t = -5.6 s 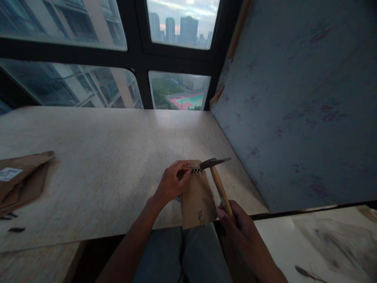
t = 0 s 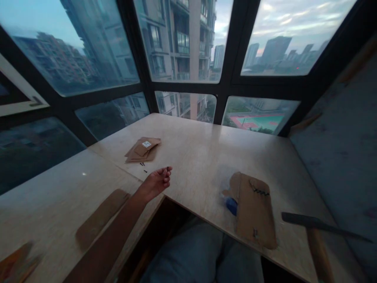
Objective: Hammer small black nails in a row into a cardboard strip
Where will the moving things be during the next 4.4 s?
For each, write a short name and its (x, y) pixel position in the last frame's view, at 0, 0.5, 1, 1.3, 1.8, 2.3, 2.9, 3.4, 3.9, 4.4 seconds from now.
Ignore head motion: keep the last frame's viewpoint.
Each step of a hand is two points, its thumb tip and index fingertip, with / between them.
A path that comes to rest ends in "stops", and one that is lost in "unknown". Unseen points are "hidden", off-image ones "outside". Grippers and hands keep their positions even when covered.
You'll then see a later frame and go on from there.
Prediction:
wooden-handled hammer: hidden hidden hidden (296, 232) (298, 229) (300, 234) (295, 233) (294, 234) (294, 232) (326, 234)
small black nail: (168, 169) (217, 168) (250, 182) (252, 185) (252, 186) (252, 185) (248, 184) (252, 186) stops
left hand: (169, 172)/(170, 171) (220, 171)/(218, 171) (247, 181)/(251, 185) (249, 183)/(252, 186) (249, 185)/(253, 187) (249, 185)/(253, 186) (248, 185)/(249, 185) (249, 185)/(253, 187) stops

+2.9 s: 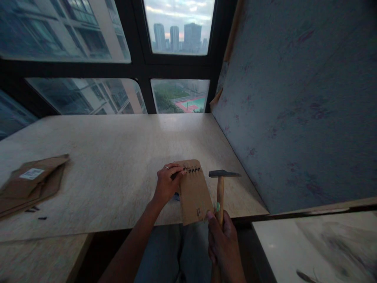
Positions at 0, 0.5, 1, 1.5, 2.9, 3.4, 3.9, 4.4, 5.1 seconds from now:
wooden-handled hammer: (220, 195) (220, 196) (220, 194) (233, 187) (206, 178) (209, 175) (201, 181) (205, 179) (210, 187)
right hand: (209, 211)/(211, 222) (208, 211)/(209, 221) (209, 209)/(211, 220) (227, 209)/(228, 219) (209, 199)/(212, 209) (212, 198)/(216, 206) (210, 203)/(213, 209) (211, 201)/(214, 209) (210, 209)/(210, 217)

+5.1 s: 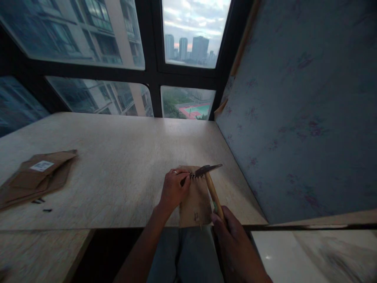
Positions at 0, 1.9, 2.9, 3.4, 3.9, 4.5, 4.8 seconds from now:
wooden-handled hammer: (213, 191) hidden hidden hidden hidden (214, 206) (214, 206)
small black nail: (47, 210) (47, 210) (72, 194) (177, 171) (187, 175) stops
left hand: (188, 177)/(192, 175) (24, 230)/(34, 221) (75, 198)/(81, 194) (179, 174)/(178, 173) (184, 175)/(186, 174) (185, 176)/(187, 175) (187, 177)/(187, 175)

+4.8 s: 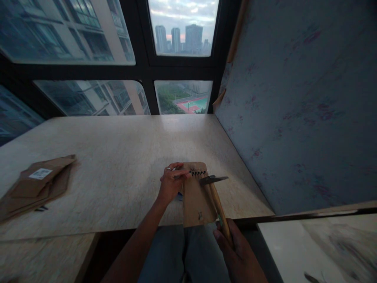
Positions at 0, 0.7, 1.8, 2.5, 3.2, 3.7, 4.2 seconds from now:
wooden-handled hammer: (218, 202) (221, 197) (207, 185) (207, 186) (210, 187) (211, 183) (203, 187)
right hand: (216, 228)/(214, 234) (220, 225)/(218, 229) (210, 210)/(213, 216) (206, 207)/(208, 213) (212, 213)/(216, 222) (214, 210)/(218, 216) (213, 210)/(214, 212)

